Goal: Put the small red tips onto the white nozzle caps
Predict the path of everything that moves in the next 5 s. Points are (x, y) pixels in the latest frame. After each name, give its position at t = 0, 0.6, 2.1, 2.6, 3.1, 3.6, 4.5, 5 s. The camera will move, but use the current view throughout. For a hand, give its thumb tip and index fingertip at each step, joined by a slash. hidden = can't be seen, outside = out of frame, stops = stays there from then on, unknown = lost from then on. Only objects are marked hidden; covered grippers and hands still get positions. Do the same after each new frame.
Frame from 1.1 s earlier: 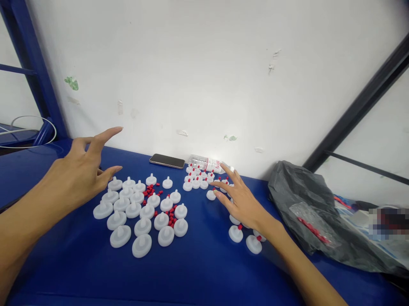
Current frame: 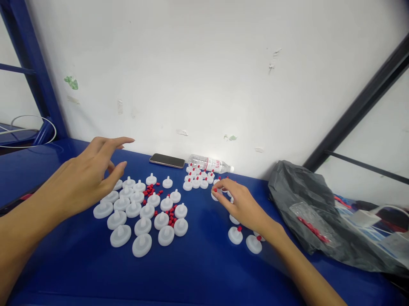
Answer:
white nozzle cap: (215, 194) (221, 191) (199, 208) (218, 194) (211, 197) (211, 198) (203, 209) (185, 193)
left hand: (125, 162)/(130, 142) (126, 162)/(132, 144) (181, 204)/(161, 238) (148, 187)/(149, 194) (155, 183)/(156, 188) unknown
right hand: (214, 192)/(213, 195) (213, 190)/(213, 193) (210, 202)/(205, 193) (211, 192)/(210, 186) (201, 200)/(204, 191) (208, 197)/(205, 196) (205, 206)/(202, 208) (187, 190)/(186, 193)

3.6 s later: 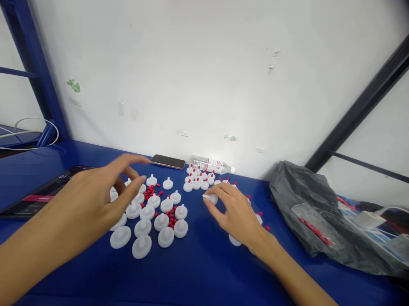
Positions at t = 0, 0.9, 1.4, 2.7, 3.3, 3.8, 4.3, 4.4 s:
white nozzle cap: (212, 199) (204, 211) (186, 194) (176, 189) stops
white nozzle cap: hidden hidden hidden (193, 183) (180, 206) (189, 201) (185, 204) (183, 207)
right hand: (208, 198)/(206, 198) (205, 207)/(202, 209) (187, 191)/(186, 194) (185, 181)/(185, 182) (177, 206)/(177, 201) (171, 211)/(181, 191) (171, 214)/(167, 194) (180, 209)/(166, 192)

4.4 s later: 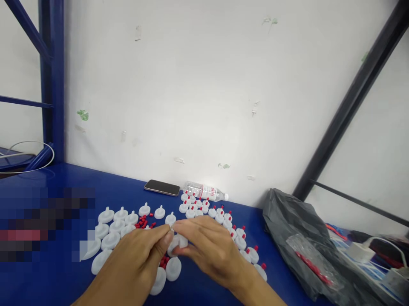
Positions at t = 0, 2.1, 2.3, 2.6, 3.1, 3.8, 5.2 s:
white nozzle cap: hidden hidden hidden hidden (204, 210) (174, 248) (198, 223)
white nozzle cap: (91, 248) (86, 265) (85, 263) (83, 265) (78, 268) stops
left hand: (173, 227)/(159, 262) (80, 244)/(77, 259) (70, 248)/(64, 270) unknown
right hand: (177, 245)/(167, 226) (199, 219)/(196, 210) (195, 227)/(193, 210) (195, 227)/(196, 212) (200, 218)/(199, 209) (175, 258)/(167, 259) (194, 226)/(187, 221)

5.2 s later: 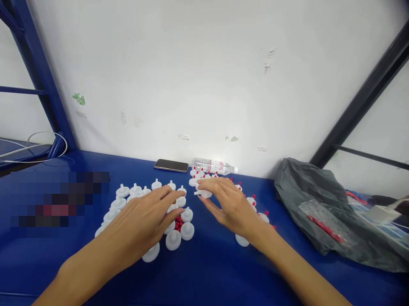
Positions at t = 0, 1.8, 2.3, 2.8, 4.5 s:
white nozzle cap: (204, 193) hidden (203, 195) (202, 195) (234, 167)
right hand: (201, 196)/(194, 191) (203, 199)/(199, 188) (205, 195)/(199, 183) (203, 199)/(201, 199) (227, 167)/(228, 162)

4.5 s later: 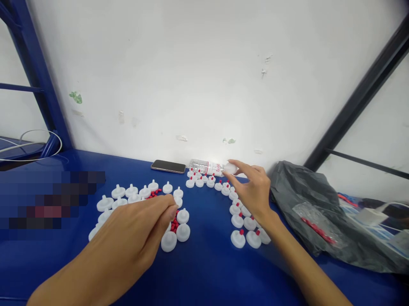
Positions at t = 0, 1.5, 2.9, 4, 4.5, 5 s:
white nozzle cap: (230, 168) (193, 202) stops
white nozzle cap: (237, 221) (231, 218) (191, 211) (245, 163) (200, 210) (199, 212)
white nozzle cap: (238, 239) (238, 239) (238, 239) (238, 239) (238, 239) (227, 236)
left hand: (172, 208)/(166, 227) (164, 207)/(167, 213) (180, 211)/(175, 227) (175, 224)/(158, 255) (163, 207)/(175, 206) (172, 205)/(174, 214)
right hand: (224, 169)/(224, 164) (232, 217)/(233, 216) (183, 218)/(181, 203) (239, 163)/(240, 159) (198, 207)/(199, 204) (229, 261)/(226, 238)

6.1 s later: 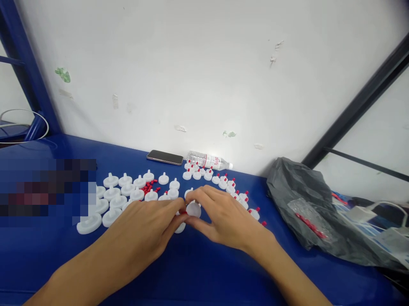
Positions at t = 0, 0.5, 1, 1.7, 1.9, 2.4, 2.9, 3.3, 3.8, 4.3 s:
white nozzle cap: (193, 209) (192, 208) (217, 177) (201, 224) stops
white nozzle cap: (249, 232) (249, 232) (249, 232) (249, 232) (249, 232) (217, 216) (211, 198) (197, 206) (196, 207) (250, 160)
left hand: (177, 211)/(177, 220) (176, 206)/(174, 224) (140, 177)/(123, 209) (167, 201)/(173, 203) (168, 199)/(171, 202) (170, 198)/(171, 201) (175, 199)/(176, 205) (188, 209)/(184, 216) (186, 206)/(178, 229) (158, 184)/(142, 214)
right hand: (183, 218)/(185, 207) (181, 218)/(182, 205) (213, 180)/(211, 176) (209, 207)/(216, 206) (245, 235)/(241, 222) (223, 217)/(221, 206) (210, 198)/(216, 200) (189, 213)/(188, 204) (192, 210)/(182, 196) (242, 161)/(245, 151)

